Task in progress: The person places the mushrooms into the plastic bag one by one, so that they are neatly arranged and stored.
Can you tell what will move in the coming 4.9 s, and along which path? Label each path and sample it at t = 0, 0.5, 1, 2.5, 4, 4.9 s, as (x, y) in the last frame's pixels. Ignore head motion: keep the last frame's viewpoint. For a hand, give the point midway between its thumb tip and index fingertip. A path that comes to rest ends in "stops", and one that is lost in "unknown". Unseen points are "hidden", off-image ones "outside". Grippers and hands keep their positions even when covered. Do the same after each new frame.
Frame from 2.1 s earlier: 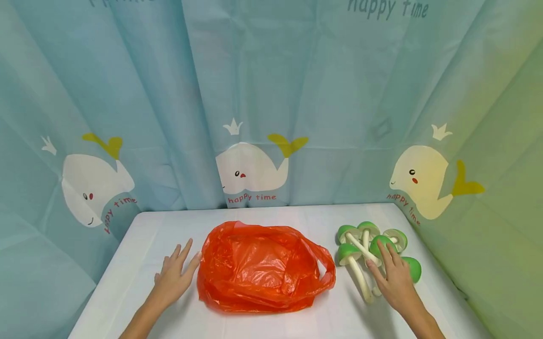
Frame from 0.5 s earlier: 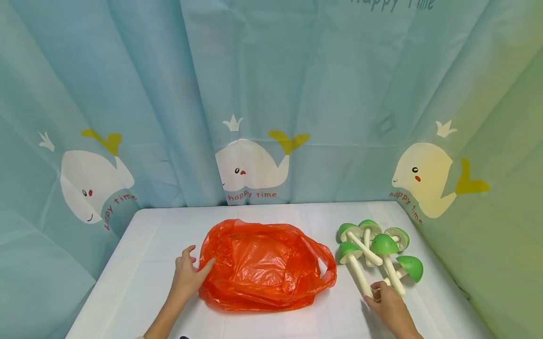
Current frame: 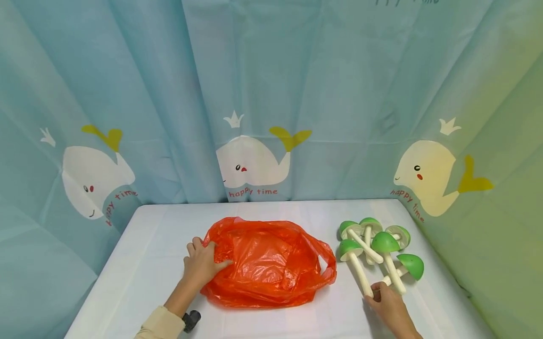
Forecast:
green-capped toy mushroom: (356, 263) (355, 263) (355, 262) (361, 255) (345, 247) (319, 249)
left hand: (222, 257) (219, 263) (218, 263) (206, 244) (204, 244) (224, 266)
right hand: (370, 296) (368, 294) (369, 294) (363, 279) (354, 275) (332, 279)

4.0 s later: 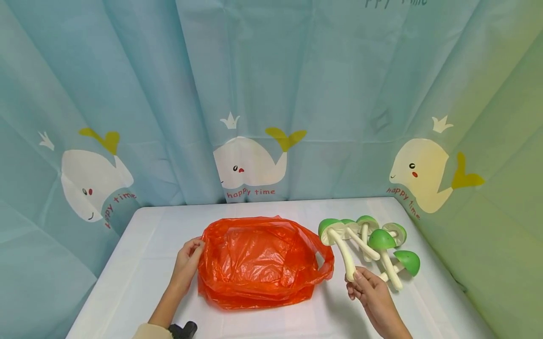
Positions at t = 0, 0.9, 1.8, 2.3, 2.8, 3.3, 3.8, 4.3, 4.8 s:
red plastic bag: (261, 263) (264, 262) (262, 262) (261, 259) (258, 262) (270, 254) (267, 247) stops
green-capped toy mushroom: (341, 244) (316, 247) (307, 249) (292, 251) (278, 250) (258, 246) (245, 243) (238, 244) (233, 243)
left hand: (203, 244) (223, 265) (208, 252) (200, 248) (201, 252) (204, 252) (205, 251) (205, 252) (212, 251)
right hand: (351, 271) (329, 275) (320, 277) (302, 279) (284, 273) (262, 266) (248, 261) (238, 262) (229, 262)

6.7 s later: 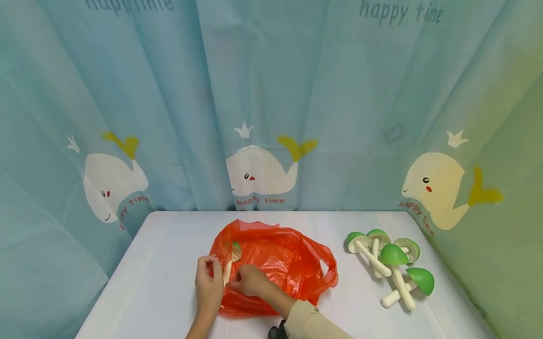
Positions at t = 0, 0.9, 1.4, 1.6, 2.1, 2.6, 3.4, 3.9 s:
right hand: (232, 288) (257, 270) (301, 265) (320, 264) (360, 263) (383, 268) (384, 271) (380, 273)

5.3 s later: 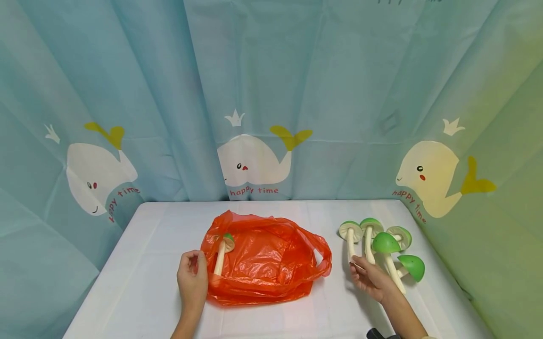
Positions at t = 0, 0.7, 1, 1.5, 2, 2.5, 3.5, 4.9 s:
green-capped toy mushroom: (350, 240) (350, 239) (351, 233) (349, 228) (345, 220) (333, 219) (295, 231) (255, 242)
green-capped toy mushroom: (389, 258) (378, 258) stops
right hand: (353, 261) (351, 256) (350, 255) (348, 252) (344, 247) (334, 248) (303, 260) (259, 260)

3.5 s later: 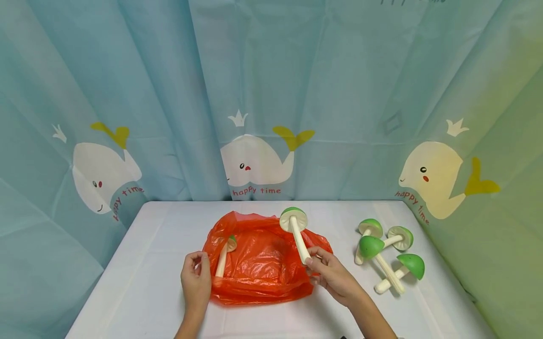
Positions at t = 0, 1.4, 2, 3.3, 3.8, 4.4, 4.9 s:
green-capped toy mushroom: (297, 231) (257, 242) (251, 239) (243, 247) stops
right hand: (304, 260) (260, 260) (252, 258) (242, 268) (250, 257) (272, 252) (306, 259)

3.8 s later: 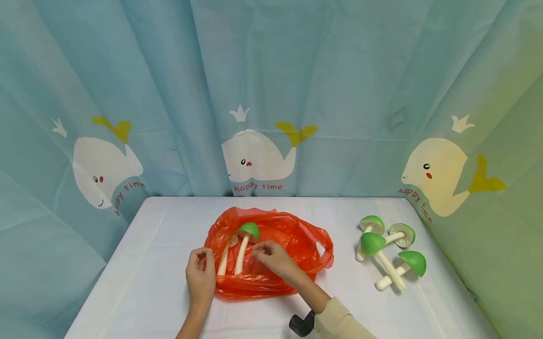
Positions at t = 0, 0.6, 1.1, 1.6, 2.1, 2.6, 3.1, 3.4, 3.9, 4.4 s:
right hand: (251, 253) (273, 249) (307, 256) (355, 259) (399, 271) (398, 282) (400, 285) (400, 285) (400, 286) (396, 289)

